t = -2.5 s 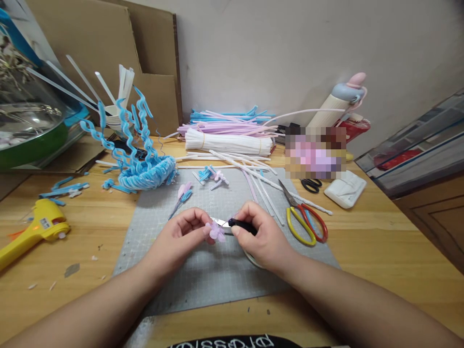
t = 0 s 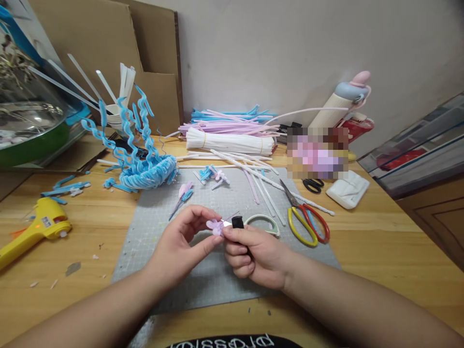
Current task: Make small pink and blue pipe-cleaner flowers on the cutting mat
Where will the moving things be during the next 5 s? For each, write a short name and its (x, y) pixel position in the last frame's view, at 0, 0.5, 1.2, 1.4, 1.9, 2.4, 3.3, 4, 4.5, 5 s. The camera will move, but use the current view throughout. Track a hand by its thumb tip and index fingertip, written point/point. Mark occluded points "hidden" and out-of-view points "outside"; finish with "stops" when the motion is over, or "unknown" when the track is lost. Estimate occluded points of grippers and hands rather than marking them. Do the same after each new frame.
black lighter: (240, 229) (244, 219) (240, 226) (240, 228) (246, 214) (249, 221) (244, 224) (239, 229) (237, 230) (257, 212)
pink pipe-cleaner flower: (215, 227) (208, 217) (219, 230) (217, 229) (212, 225) (212, 227) (214, 227) (217, 227) (216, 228) (209, 242)
left hand: (222, 238)/(215, 222) (210, 215)/(206, 207) (224, 238)/(221, 224) (222, 231)/(218, 221) (216, 222)/(216, 223) (218, 224)/(211, 222) (219, 224)/(211, 223) (220, 229)/(214, 221) (212, 235)/(210, 226) (199, 221)/(200, 214)
right hand: (221, 230)/(231, 241) (231, 217)/(233, 228) (222, 231)/(232, 235) (223, 225)/(228, 234) (236, 216)/(243, 218) (238, 225)/(246, 219) (230, 227)/(241, 222) (224, 235)/(235, 227) (220, 236)/(229, 229) (241, 211)/(250, 212)

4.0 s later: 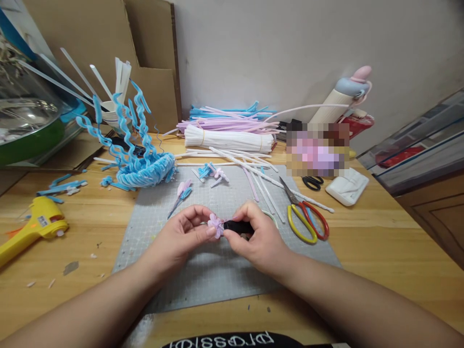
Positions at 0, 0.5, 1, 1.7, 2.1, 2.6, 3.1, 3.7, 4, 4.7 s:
black lighter: (239, 227) (236, 228) (256, 210) (243, 219) (242, 220) (240, 228) (243, 232) (241, 236) (241, 236) (242, 227)
pink pipe-cleaner flower: (216, 225) (216, 226) (208, 240) (209, 224) (220, 231) (220, 232) (221, 241) (221, 244) (221, 245) (219, 228)
left hand: (219, 227)/(213, 219) (211, 233)/(209, 224) (198, 219)/(199, 212) (208, 228)/(202, 236) (220, 237)/(213, 234) (205, 228)/(210, 234) (213, 233)/(209, 237) (213, 237)/(209, 240) (215, 237)/(210, 240) (203, 231)/(211, 235)
right hand: (223, 234)/(235, 225) (219, 235)/(229, 227) (240, 208)/(249, 210) (224, 224)/(227, 223) (224, 223)/(231, 229) (231, 211)/(227, 228) (229, 241)/(237, 231) (231, 244)/(243, 233) (230, 246)/(244, 232) (231, 216)/(228, 228)

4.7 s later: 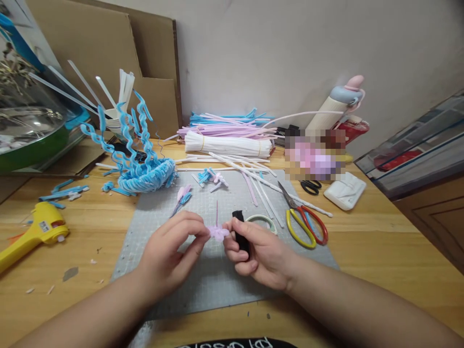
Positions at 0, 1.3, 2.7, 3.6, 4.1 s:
black lighter: (241, 232) (238, 219) (240, 194) (245, 238) (240, 246)
pink pipe-cleaner flower: (218, 233) (197, 211) stops
pale lavender pipe-cleaner flower: (220, 179) (220, 179) (220, 179) (212, 221) (204, 224)
left hand: (203, 236)/(210, 240) (198, 216)/(194, 201) (184, 206)/(185, 203) (213, 235)/(210, 214) (207, 229)/(209, 218)
right hand: (230, 221)/(227, 232) (237, 223)/(237, 228) (233, 198)/(223, 186) (236, 230)/(222, 224) (229, 247)/(215, 229)

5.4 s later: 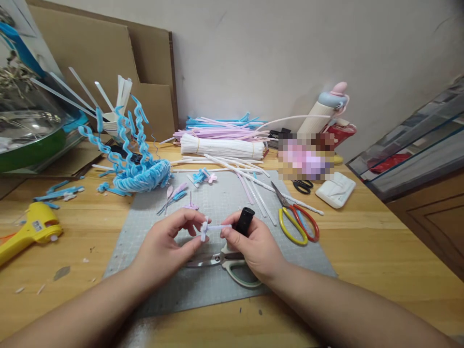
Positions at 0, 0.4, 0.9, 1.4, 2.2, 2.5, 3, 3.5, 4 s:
black lighter: (244, 224) (242, 222) (247, 215) (247, 219) (248, 213) (235, 227) (232, 224) (236, 224) (231, 225)
pale lavender pipe-cleaner flower: (206, 230) (206, 230) (214, 222) (211, 229) (206, 225) (209, 236) (211, 243) stops
left hand: (203, 234)/(205, 224) (196, 234)/(206, 226) (209, 230)/(209, 228) (209, 230)/(207, 233) (204, 226)/(199, 228) (200, 232)/(199, 238) (204, 237)/(203, 241) stops
right hand: (221, 229)/(224, 227) (222, 225)/(223, 228) (228, 219)/(229, 222) (228, 222)/(225, 218) (236, 212)/(231, 209) (235, 227)/(230, 234) (232, 224)/(234, 229) (234, 227)/(240, 229) (230, 229)/(236, 230)

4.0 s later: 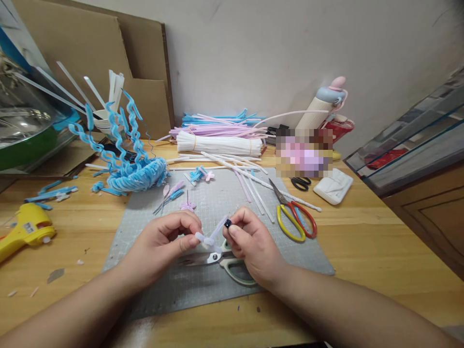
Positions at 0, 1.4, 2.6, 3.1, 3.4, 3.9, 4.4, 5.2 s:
black lighter: (228, 224) (222, 235) (228, 255) (228, 256) (228, 261) (230, 252) (234, 246) (234, 249)
pale lavender pipe-cleaner flower: (207, 241) (204, 237) (210, 252) (209, 253) (208, 255) (207, 254) (207, 255) (197, 233)
left hand: (200, 237)/(197, 243) (198, 233)/(193, 236) (206, 244)/(202, 249) (204, 244)/(200, 250) (206, 245)/(200, 254) (205, 244)/(199, 252) (202, 245)/(198, 252) (196, 239)/(194, 247)
right hand: (226, 228)/(233, 229) (224, 241)/(226, 237) (217, 238)/(219, 256) (216, 239)/(220, 254) (216, 246)/(217, 256) (222, 235)/(223, 247) (224, 225)/(227, 244) (223, 227)/(226, 242)

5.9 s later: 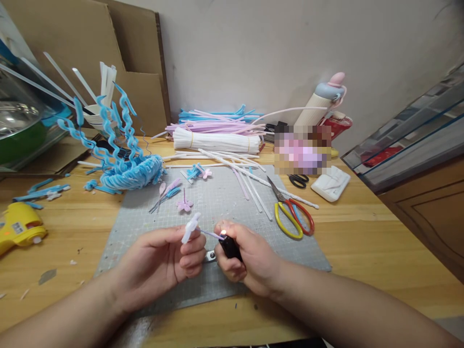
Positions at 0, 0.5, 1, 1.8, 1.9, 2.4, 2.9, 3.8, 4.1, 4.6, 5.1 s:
black lighter: (231, 247) (231, 248) (231, 249) (227, 252) (227, 252) (227, 248) (234, 243) (229, 231) (228, 235) stops
pale lavender pipe-cleaner flower: (191, 228) (191, 229) (193, 233) (197, 237) (197, 238) (193, 253) (205, 247) (202, 233) (203, 238) stops
left hand: (192, 234)/(193, 242) (192, 233)/(193, 243) (192, 236)/(192, 245) (196, 241)/(194, 251) (196, 242)/(195, 252) (192, 253)/(196, 258) (178, 249)/(197, 249) (179, 239)/(197, 238) (181, 243)/(199, 244) (180, 245)/(199, 244) (180, 243)/(195, 243)
right hand: (220, 227)/(222, 240) (220, 224)/(222, 241) (219, 226)/(223, 240) (215, 227)/(220, 243) (214, 227)/(220, 243) (221, 218)/(217, 243) (227, 217)/(228, 239) (215, 239)/(235, 237) (216, 243)/(232, 237) stops

